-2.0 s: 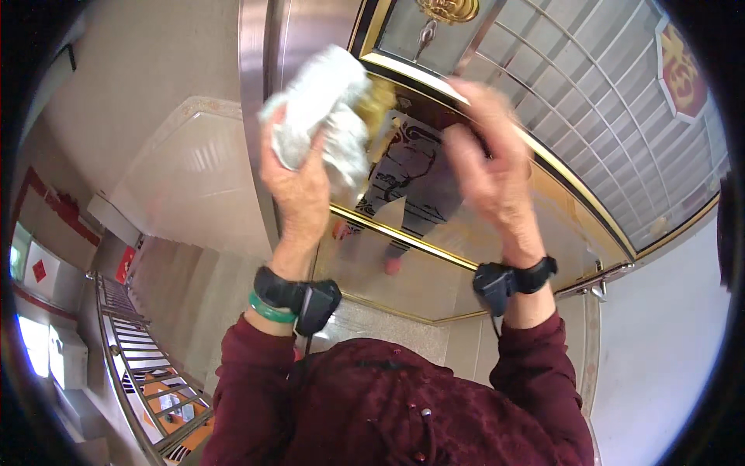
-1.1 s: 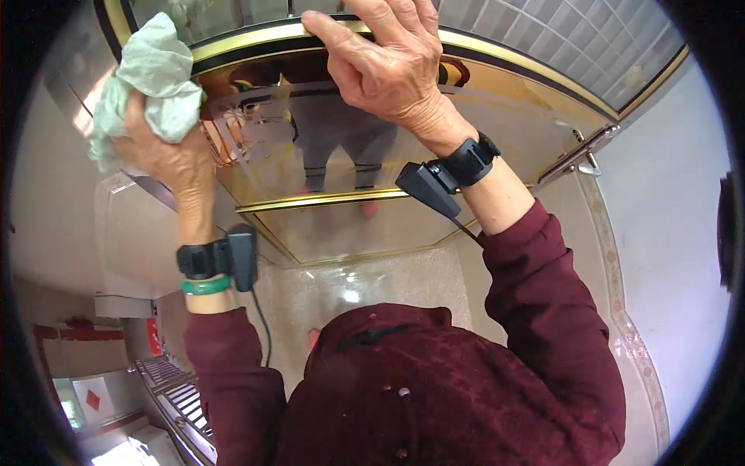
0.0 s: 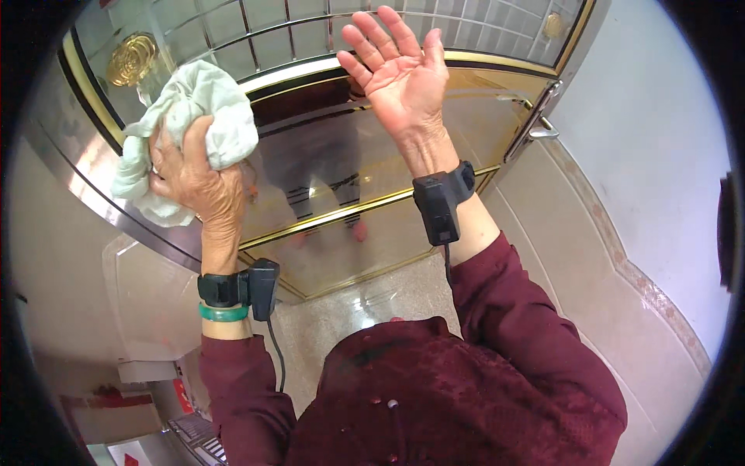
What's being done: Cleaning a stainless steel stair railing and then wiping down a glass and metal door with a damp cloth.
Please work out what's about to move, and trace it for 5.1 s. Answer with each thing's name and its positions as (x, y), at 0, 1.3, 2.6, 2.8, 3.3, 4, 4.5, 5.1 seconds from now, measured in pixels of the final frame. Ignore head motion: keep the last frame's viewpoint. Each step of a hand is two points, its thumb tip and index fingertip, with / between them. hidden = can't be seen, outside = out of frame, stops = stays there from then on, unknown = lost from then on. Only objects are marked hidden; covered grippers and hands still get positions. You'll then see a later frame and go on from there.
white cleaning cloth: (192, 130) (235, 199) (230, 251) (300, 241) (255, 264) (330, 244) (261, 265) (382, 230)
left hand: (224, 137)/(206, 114) (255, 211)/(235, 195) (249, 249)/(235, 236) (320, 237)/(319, 227) (269, 267)/(265, 239) (343, 246)/(351, 223) (266, 270)/(255, 246) (395, 231)/(400, 207)
right hand: (438, 33)/(381, 12) (434, 23)/(399, 12) (405, 25)/(384, 18) (396, 27)/(378, 18) (398, 31)/(379, 23) (389, 28)/(371, 20) (370, 28)/(346, 18) (507, 65)/(502, 49)

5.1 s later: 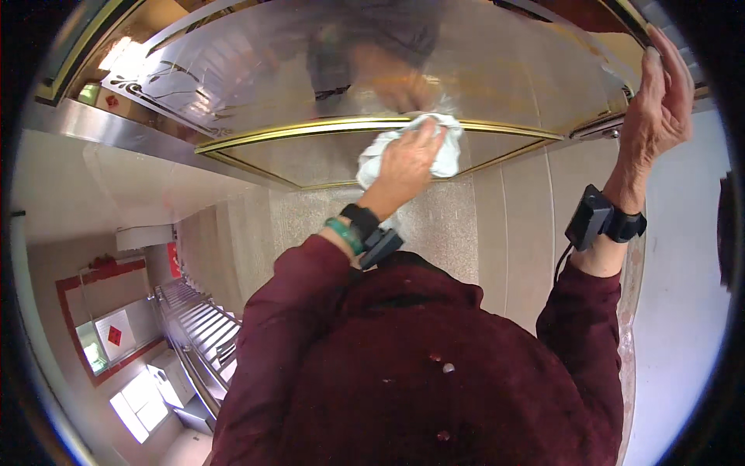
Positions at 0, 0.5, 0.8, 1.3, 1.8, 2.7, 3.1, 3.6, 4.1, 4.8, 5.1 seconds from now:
white cleaning cloth: (411, 149) (404, 144) (369, 140) (492, 150) (468, 146) (486, 143) (530, 150) (402, 139) (437, 158) (446, 170) (464, 159)
left hand: (426, 155)/(442, 131) (399, 163)/(424, 135) (368, 155)/(378, 126) (498, 164)/(512, 137) (460, 159)/(484, 132) (480, 158)/(501, 130) (533, 160)/(551, 142) (393, 157)/(407, 124) (431, 132)/(442, 123) (437, 135)/(446, 117) (446, 140)/(461, 114)
right hand: (656, 53)/(658, 32) (635, 63)/(655, 39) (637, 52)/(661, 39) (614, 39)/(641, 26) (604, 36)/(634, 25) (622, 109)/(620, 116) (624, 118)/(623, 121) (626, 114)/(621, 123) (625, 113)/(619, 120) (636, 117)/(634, 116) (533, 169)/(517, 155)

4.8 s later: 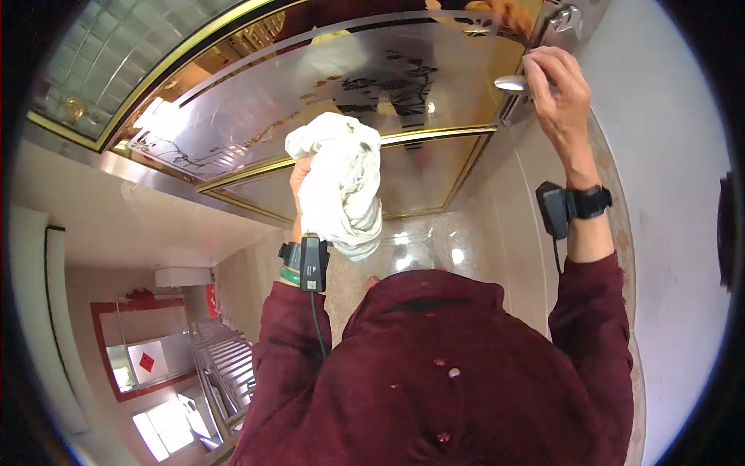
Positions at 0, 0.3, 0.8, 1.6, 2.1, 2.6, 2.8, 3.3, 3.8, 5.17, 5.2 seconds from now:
white cleaning cloth: (339, 182) (362, 170) (404, 177) (393, 153) (442, 151) (381, 182) (343, 171) (317, 185) (176, 123) (208, 97) (233, 78)
left hand: (320, 156)/(332, 139) (337, 158)/(354, 133) (388, 174)/(389, 154) (391, 164)/(399, 139) (472, 154)/(483, 136) (389, 189)/(398, 170) (345, 178)/(350, 153) (289, 183)/(274, 179) (179, 100)/(156, 92) (212, 76)/(198, 62) (250, 59)/(235, 40)
right hand: (529, 59)/(532, 61) (417, 161)/(412, 154) (438, 129)/(435, 141) (520, 88)/(520, 78) (501, 93)/(494, 75) (505, 89)/(502, 72) (539, 92)/(533, 76) (578, 128)/(574, 115) (576, 122)/(571, 108) (569, 121)/(566, 108) (568, 121)/(566, 108)

